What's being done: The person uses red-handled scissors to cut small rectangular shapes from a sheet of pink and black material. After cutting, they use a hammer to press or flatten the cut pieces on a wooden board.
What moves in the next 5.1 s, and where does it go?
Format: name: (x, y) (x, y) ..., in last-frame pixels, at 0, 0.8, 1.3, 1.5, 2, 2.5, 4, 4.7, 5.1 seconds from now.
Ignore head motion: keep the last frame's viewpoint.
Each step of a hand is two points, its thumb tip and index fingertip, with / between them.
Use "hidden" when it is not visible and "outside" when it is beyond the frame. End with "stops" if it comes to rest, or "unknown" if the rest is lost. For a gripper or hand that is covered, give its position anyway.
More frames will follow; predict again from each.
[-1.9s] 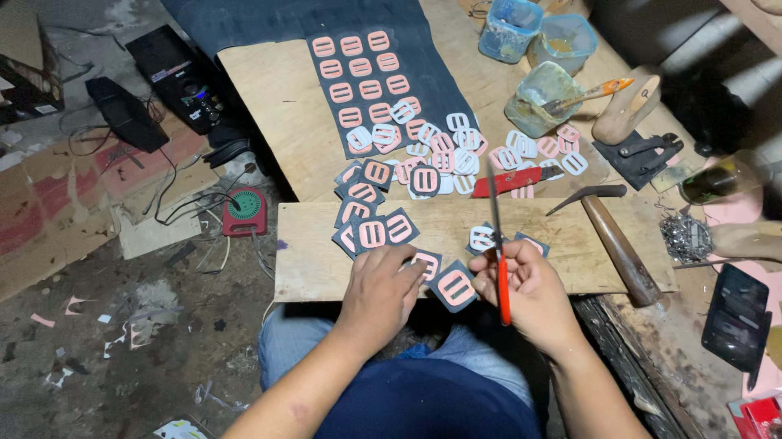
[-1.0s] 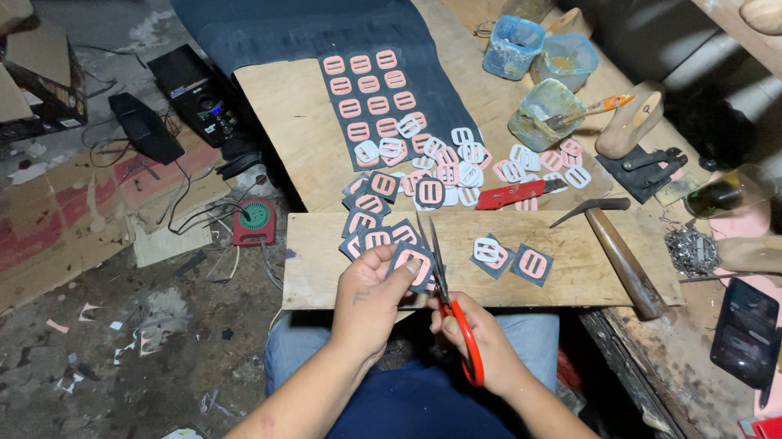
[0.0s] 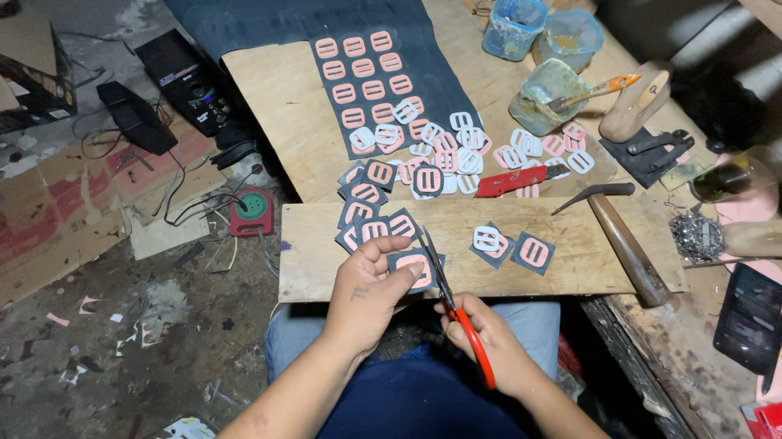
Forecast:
red-handled scissors: (451, 305) (467, 313) (455, 306) (456, 306) (466, 315) (455, 314) (484, 299) (453, 311) (460, 313)
pink buckle on black square: (412, 271) (403, 272) (414, 273) (412, 275) (407, 273) (413, 284) (425, 200) stops
pink buckle on black square: (436, 271) (436, 271) (436, 271) (436, 271) (436, 271) (436, 271) (420, 276) stops
left hand: (416, 269)/(410, 245) (407, 272)/(398, 250) (423, 282)/(429, 271) (421, 283)/(429, 274) (407, 282)/(422, 267) (417, 286)/(425, 273) (424, 299)/(418, 263) (424, 273)/(426, 260) (423, 275)/(413, 252)
right hand: (446, 327)/(440, 312) (470, 336)/(466, 335) (451, 326)/(444, 315) (457, 327)/(446, 318) (469, 336)/(465, 336) (456, 335)/(444, 329) (486, 318)/(477, 318) (449, 327)/(437, 317) (460, 334)/(450, 330)

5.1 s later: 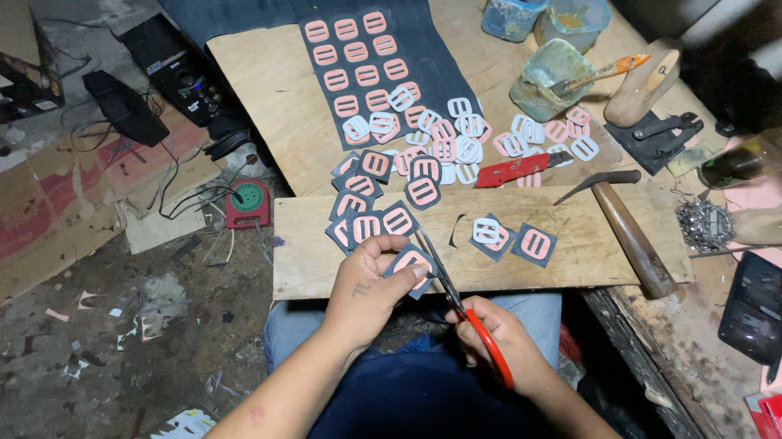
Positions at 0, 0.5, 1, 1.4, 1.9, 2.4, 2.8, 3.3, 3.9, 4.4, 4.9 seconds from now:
red-handled scissors: (459, 306) (486, 272) (454, 310) (458, 311) (458, 310) (461, 316) (470, 319) (457, 312) (488, 302) (491, 303) (477, 302)
pink buckle on black square: (412, 271) (424, 294) (414, 280) (407, 273) (413, 278) (411, 282) (404, 280) (417, 286) (416, 261) (443, 192) (443, 192)
pink buckle on black square: (398, 221) (398, 221) (398, 221) (398, 221) (398, 221) (398, 221) (398, 221) (398, 221) (398, 221) (403, 224) (411, 245)
left hand: (421, 269)/(411, 245) (438, 300)/(431, 282) (426, 284)/(430, 282) (418, 281)/(424, 277) (416, 287)/(426, 271) (411, 293)/(424, 285) (407, 289)/(417, 268) (416, 295)/(428, 281) (414, 271)/(417, 246) (411, 243)/(396, 204) (418, 246)/(409, 232)
right hand: (460, 327)/(450, 323) (452, 314)/(462, 288) (448, 334)/(439, 313) (458, 333)/(448, 325) (457, 335)/(447, 320) (462, 335)/(449, 331) (471, 343)/(467, 340) (456, 338)/(444, 322) (487, 319)/(479, 320) (490, 318)/(480, 321) (476, 319)/(462, 313)

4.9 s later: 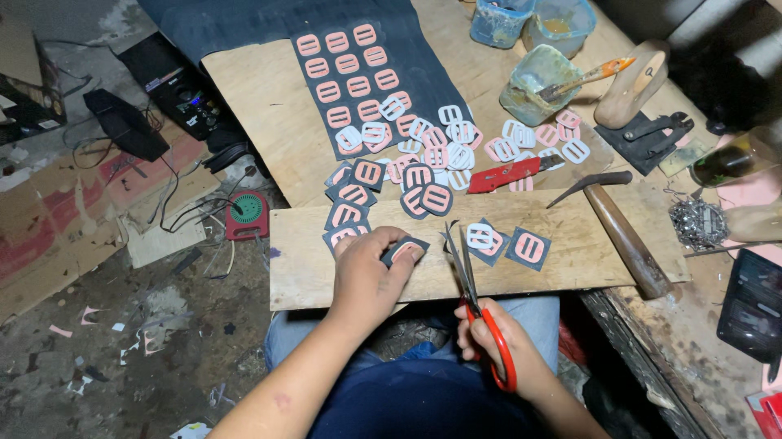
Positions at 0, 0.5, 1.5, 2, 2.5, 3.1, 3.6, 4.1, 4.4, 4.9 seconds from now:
red-handled scissors: (475, 307) (458, 301) (468, 309) (464, 313) (470, 321) (459, 314) (462, 317) stops
pink buckle on black square: (404, 252) (420, 259) (418, 279) (419, 281) (409, 280) (416, 279) (412, 277) (412, 274) (413, 279) (420, 289)
left hand: (413, 252)/(404, 239) (425, 253)/(424, 243) (424, 279)/(419, 251) (422, 280)/(413, 250) (413, 280)/(406, 248) (423, 282)/(419, 258) (421, 280)/(410, 252) (414, 281)/(405, 252) (414, 283)/(417, 266) (420, 288)/(432, 276)
right hand: (474, 324)/(460, 318) (453, 317)/(444, 313) (466, 328)/(456, 321) (460, 331)/(451, 325) (472, 346)/(472, 344) (455, 337)/(448, 328) (462, 336)/(454, 334) (468, 333)/(460, 334) (463, 336)/(455, 330) (464, 337)/(452, 333)

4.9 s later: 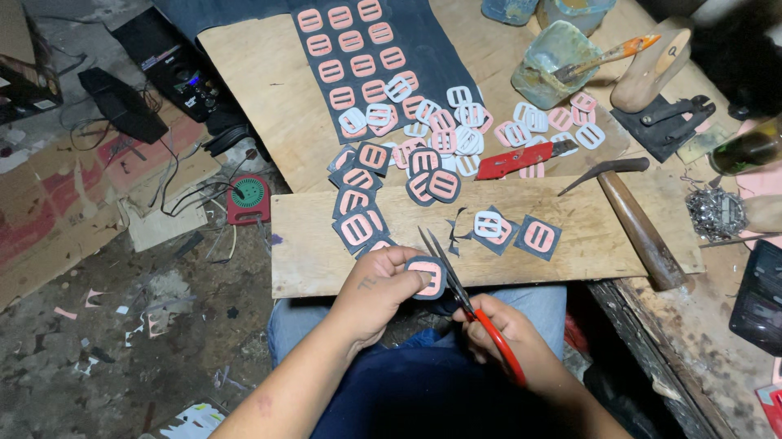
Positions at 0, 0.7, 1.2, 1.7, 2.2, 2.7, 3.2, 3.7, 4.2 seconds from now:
red-handled scissors: (469, 309) (478, 315) (497, 299) (483, 297) (459, 302) (461, 305) (473, 312) (464, 310) (470, 313)
pink buckle on black square: (425, 278) (415, 279) (434, 201) stops
pink buckle on black square: (378, 248) (378, 248) (378, 248) (383, 270) (418, 260) (420, 270) (415, 273) (420, 283) (410, 272)
left hand: (426, 276)/(438, 265) (412, 280)/(428, 276) (411, 206)/(398, 175) (390, 286)/(386, 258) (416, 254)/(409, 243) (419, 261)/(406, 242) (419, 269)/(411, 249) (424, 281)/(415, 244) (414, 269)/(403, 239)
right hand: (469, 326)/(456, 322) (483, 340)/(480, 340) (496, 317)/(488, 320) (480, 315)/(475, 316) (459, 320)/(445, 313) (461, 325)/(449, 322) (473, 334)/(469, 333) (459, 330)/(453, 325) (471, 334)/(465, 333)

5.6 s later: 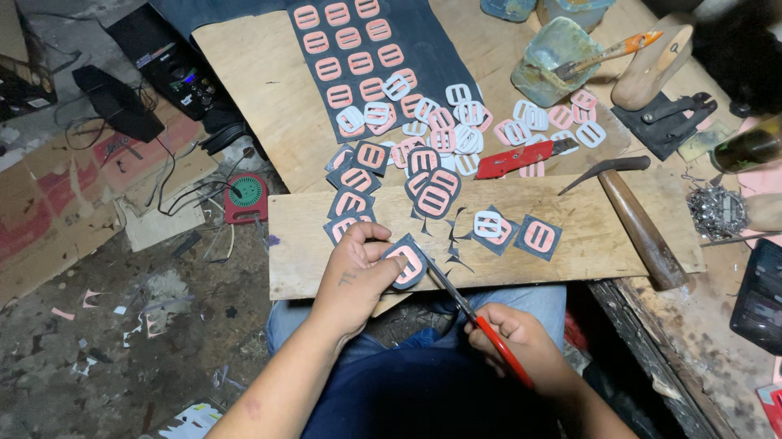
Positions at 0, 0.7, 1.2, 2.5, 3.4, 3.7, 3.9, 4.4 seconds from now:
red-handled scissors: (470, 312) (465, 310) (470, 310) (429, 294) (436, 311) (484, 265) (489, 266) (441, 304)
pink buckle on black square: (404, 263) (413, 275) (418, 281) (444, 186) stops
pink buckle on black square: (351, 205) (351, 205) (351, 205) (333, 245) (388, 278) (413, 302) (412, 300) (406, 277)
left hand: (403, 263)/(393, 236) (413, 270)/(401, 243) (415, 276)/(407, 245) (340, 261)/(331, 246) (391, 270)/(382, 259) (422, 294)/(410, 277) (413, 291)/(402, 270) (409, 271)/(394, 250)
right hand: (472, 337)/(469, 335) (463, 335)/(457, 329) (467, 332)/(460, 328) (422, 329)/(429, 322) (430, 335)/(429, 318) (442, 304)/(449, 275) (449, 303)/(451, 277) (436, 323)/(425, 310)

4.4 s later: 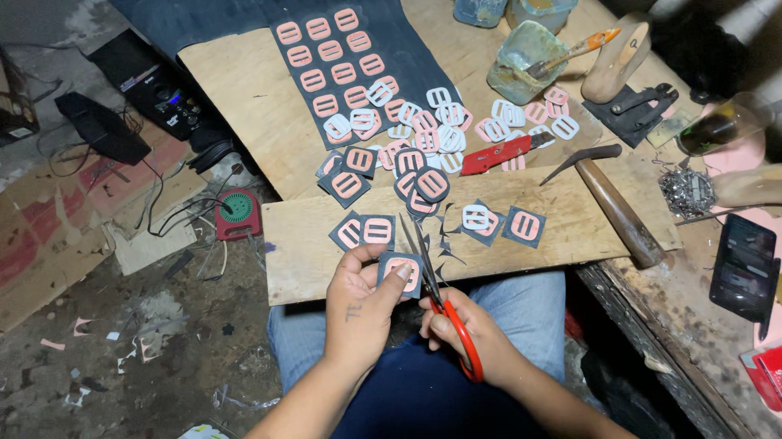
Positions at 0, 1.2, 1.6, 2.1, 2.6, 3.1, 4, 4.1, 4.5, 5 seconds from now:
red-handled scissors: (437, 300) (449, 310) (457, 319) (456, 317) (448, 310) (455, 316) (456, 318) (457, 317) (462, 320) (487, 294)
pink buckle on black square: (401, 274) (409, 287) (400, 282) (393, 275) (406, 291) (406, 292) (411, 296) (412, 295) (408, 299) (437, 196)
left hand: (403, 269)/(388, 250) (415, 284)/(398, 253) (405, 278)/(390, 247) (399, 272)/(396, 256) (415, 289)/(417, 275) (414, 292)/(422, 286) (422, 297)/(426, 294) (422, 297)/(428, 295) (416, 302)/(424, 296) (414, 225)/(395, 184)
right hand: (434, 319)/(422, 308) (446, 331)/(439, 325) (457, 342)/(453, 337) (455, 342)/(453, 337) (448, 335)/(440, 326) (455, 339)/(446, 333) (453, 341)/(446, 330) (453, 341)/(447, 329) (465, 342)/(460, 340) (485, 315)/(480, 317)

